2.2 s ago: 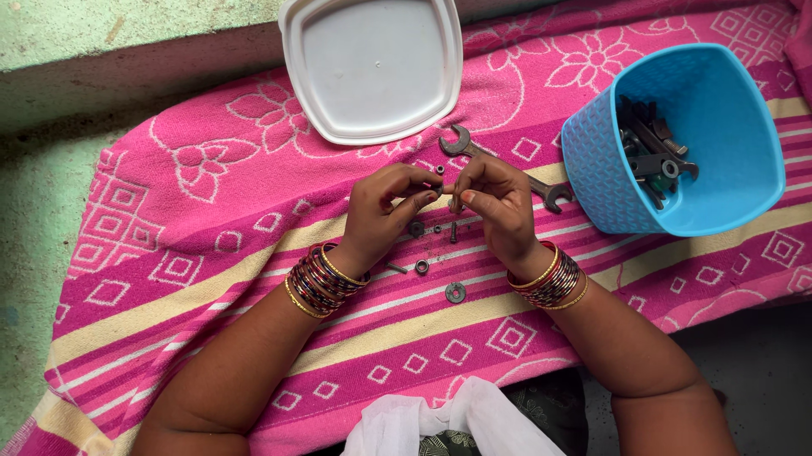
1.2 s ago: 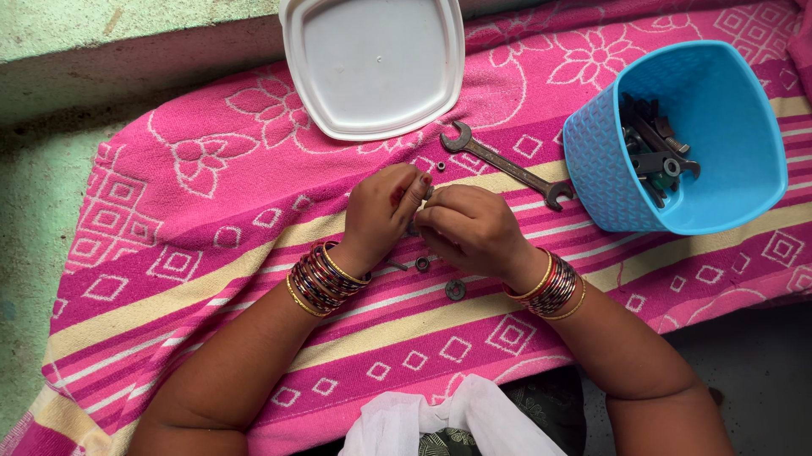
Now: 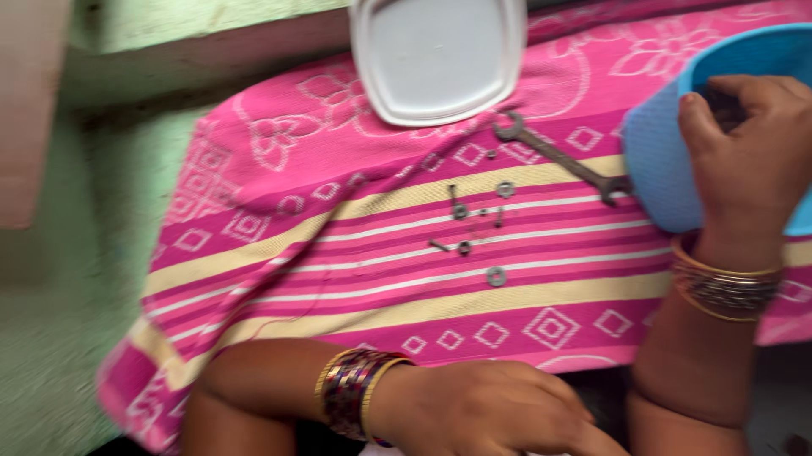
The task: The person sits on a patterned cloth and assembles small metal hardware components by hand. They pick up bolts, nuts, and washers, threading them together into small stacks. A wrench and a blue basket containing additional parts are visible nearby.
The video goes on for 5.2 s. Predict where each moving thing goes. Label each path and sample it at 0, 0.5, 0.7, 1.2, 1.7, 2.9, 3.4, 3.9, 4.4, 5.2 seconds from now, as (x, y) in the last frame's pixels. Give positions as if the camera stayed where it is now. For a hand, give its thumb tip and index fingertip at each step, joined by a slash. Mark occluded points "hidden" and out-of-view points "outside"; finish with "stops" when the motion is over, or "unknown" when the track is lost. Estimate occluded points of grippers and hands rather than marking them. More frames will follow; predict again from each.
short metal bolt: (499, 218) (499, 218) (499, 218) (499, 218) (499, 218) hidden (485, 174) (487, 183) (475, 175) (475, 176)
left hand: outside/(582, 450) outside outside (530, 388)/(568, 327) (454, 142)/(468, 148) (456, 153)/(466, 158) (473, 179)/(478, 157) (476, 182)/(483, 164) (469, 173)/(474, 163) (469, 178)/(470, 171)
right hand: (705, 114)/(713, 94) (686, 115)/(700, 108) (687, 109)/(703, 100) (694, 121)/(714, 103) (656, 114)/(703, 111) (491, 221)/(492, 212) (492, 170)/(486, 164) (496, 184)/(486, 175) (481, 181)/(476, 171) (474, 184)/(468, 162)

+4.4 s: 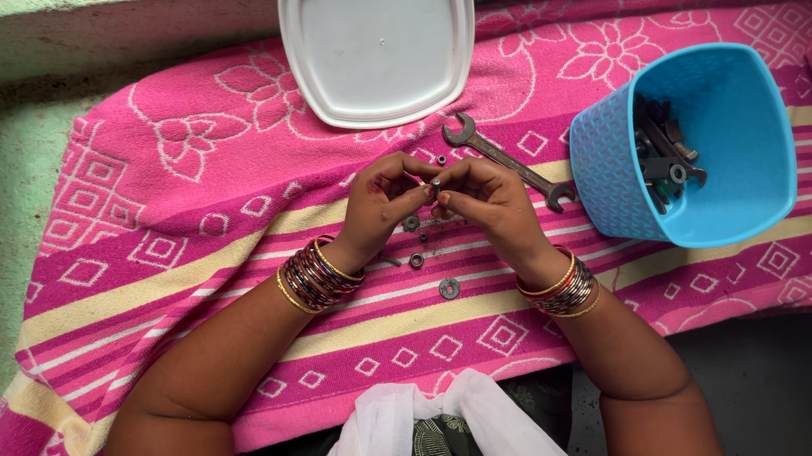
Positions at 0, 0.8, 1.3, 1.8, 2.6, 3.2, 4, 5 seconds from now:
left hand: (431, 188)/(436, 176) (429, 191)/(429, 183) (432, 190)/(434, 177) (436, 191)/(439, 174) (436, 195)/(443, 175) (439, 192)/(432, 185) (438, 187)/(443, 172) (444, 187)/(425, 201)

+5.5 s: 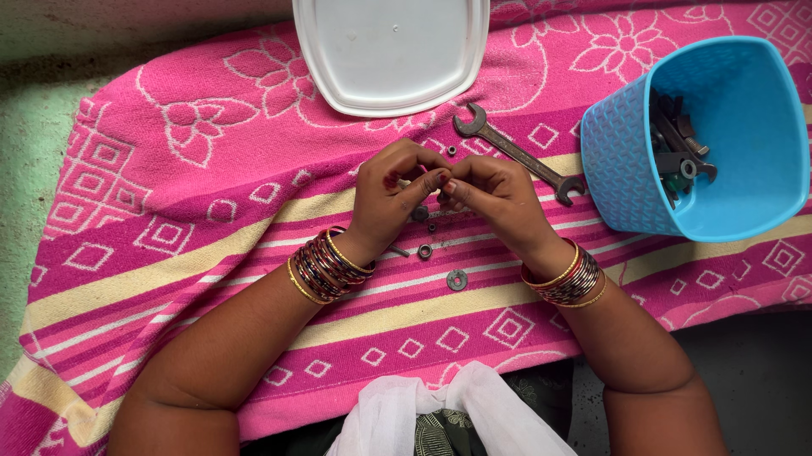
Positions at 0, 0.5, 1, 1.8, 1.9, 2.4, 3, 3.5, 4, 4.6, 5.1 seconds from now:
left hand: (445, 173)/(444, 166) (448, 185)/(448, 168) (451, 180)/(436, 184) (444, 182)/(442, 172) (445, 183)/(441, 177) (433, 174)/(435, 185) (442, 174)/(434, 188) (447, 179)/(440, 177) (437, 176)/(429, 202) (448, 182)/(440, 173) (438, 176)/(432, 195)
right hand: (450, 182)/(442, 183) (464, 174)/(460, 169) (460, 185)/(458, 175) (458, 183)/(456, 174) (457, 185)/(455, 175) (452, 186)/(453, 176) (449, 189)/(448, 176) (456, 180)/(457, 172) (449, 190)/(450, 180) (461, 180)/(458, 170) (450, 192)/(448, 178)

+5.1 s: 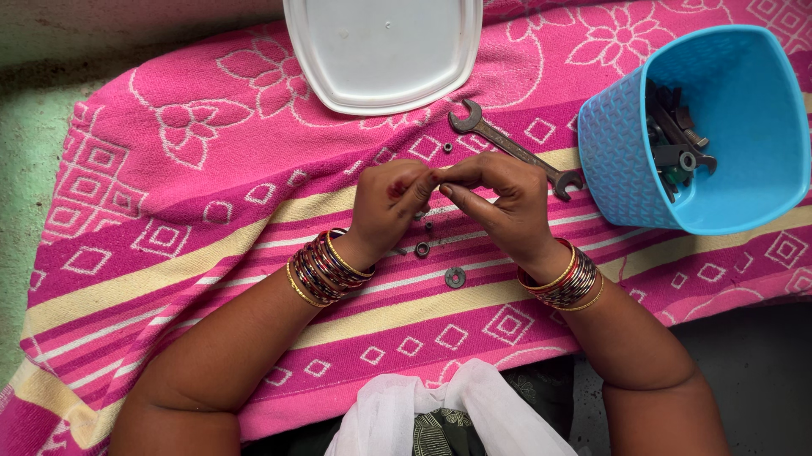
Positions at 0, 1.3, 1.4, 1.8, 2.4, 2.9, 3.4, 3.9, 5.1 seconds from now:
left hand: (433, 171)/(428, 189) (446, 180)/(428, 194) (448, 181)/(431, 195) (444, 177)/(435, 192) (432, 164)/(428, 178) (434, 164)/(423, 188) (433, 164)/(430, 178) (443, 176)/(438, 163) (444, 177)/(438, 152)
right hand: (446, 187)/(443, 173) (450, 173)/(449, 178) (450, 175)/(451, 177) (449, 182)/(451, 170) (442, 192)/(438, 167) (440, 197)/(453, 189) (439, 194)/(450, 185) (456, 173)/(451, 159) (456, 172)/(456, 173)

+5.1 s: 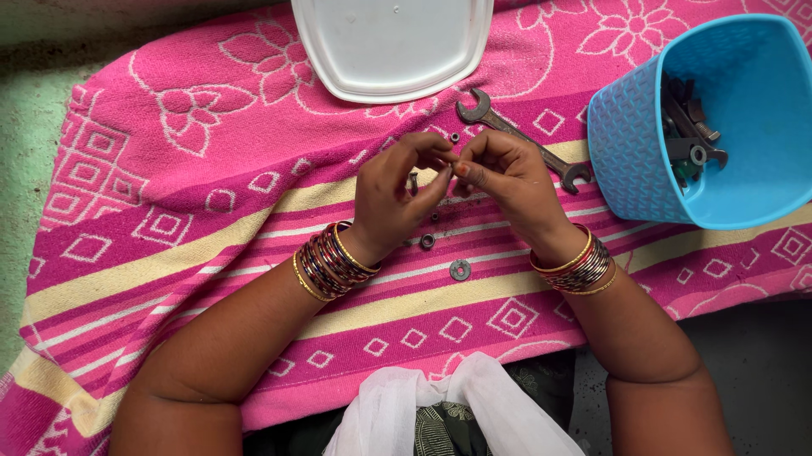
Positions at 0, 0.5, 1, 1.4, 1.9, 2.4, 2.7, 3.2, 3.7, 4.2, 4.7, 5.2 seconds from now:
short metal bolt: (453, 165) (448, 160) (449, 162) (456, 153) (604, 137) outside (771, 98) hidden hidden hidden hidden hidden
long dark bolt: (414, 182) (414, 182) (414, 182) hidden hidden hidden hidden hidden hidden hidden (436, 160) (441, 165)
small silver nut: (454, 137) (454, 137) (454, 137) (454, 137) (454, 137) (454, 137) (454, 137) (454, 137) (458, 142) (450, 144) (442, 158) (445, 159)
left hand: (450, 169)/(444, 144) (444, 164)/(442, 143) (443, 168)/(442, 145) (423, 149)/(423, 137) (424, 154)/(427, 145) (431, 157)/(432, 149) (434, 162)/(434, 152) (454, 193)/(458, 140) (447, 182)/(449, 136) (428, 164)/(449, 135) (431, 160)/(435, 150) (442, 169)/(437, 150)
right hand: (462, 165)/(461, 166) (458, 161)/(448, 171) (457, 158)/(457, 181) (463, 155)/(443, 143) (579, 120)/(567, 113) outside outside outside (470, 141)/(469, 132) (456, 149)/(449, 128) (447, 161)/(445, 147) (451, 158)/(445, 147)

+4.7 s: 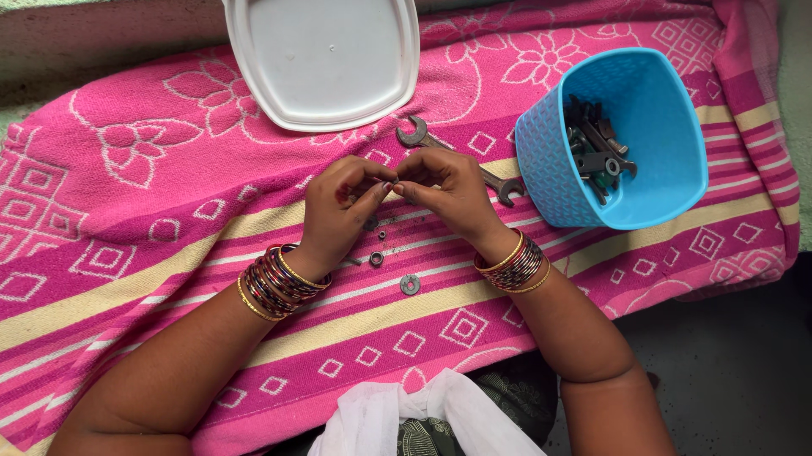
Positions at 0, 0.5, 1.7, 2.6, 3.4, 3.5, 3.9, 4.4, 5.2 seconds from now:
long dark bolt: (388, 185) (393, 189) (396, 200) (394, 201) (394, 207) (394, 207) (392, 199) (394, 212) (393, 207)
small silver nut: (395, 185) (397, 186) (401, 200) (399, 201) (400, 207) (399, 207) (396, 198) (400, 212) (398, 206)
left hand: (384, 187)/(387, 177) (394, 193)/(389, 177) (388, 204)/(391, 195) (388, 206)/(388, 196) (398, 212)/(384, 204) (400, 213)/(385, 204) (392, 206)/(384, 193) (398, 218)/(384, 211) (392, 209)/(385, 200)
right hand: (399, 187)/(397, 175) (402, 184)/(396, 175) (406, 195)/(399, 198) (404, 196)/(396, 193) (403, 201)/(399, 202) (404, 201)/(397, 201) (399, 196)/(395, 195) (402, 205)/(399, 206) (402, 199)/(395, 204)

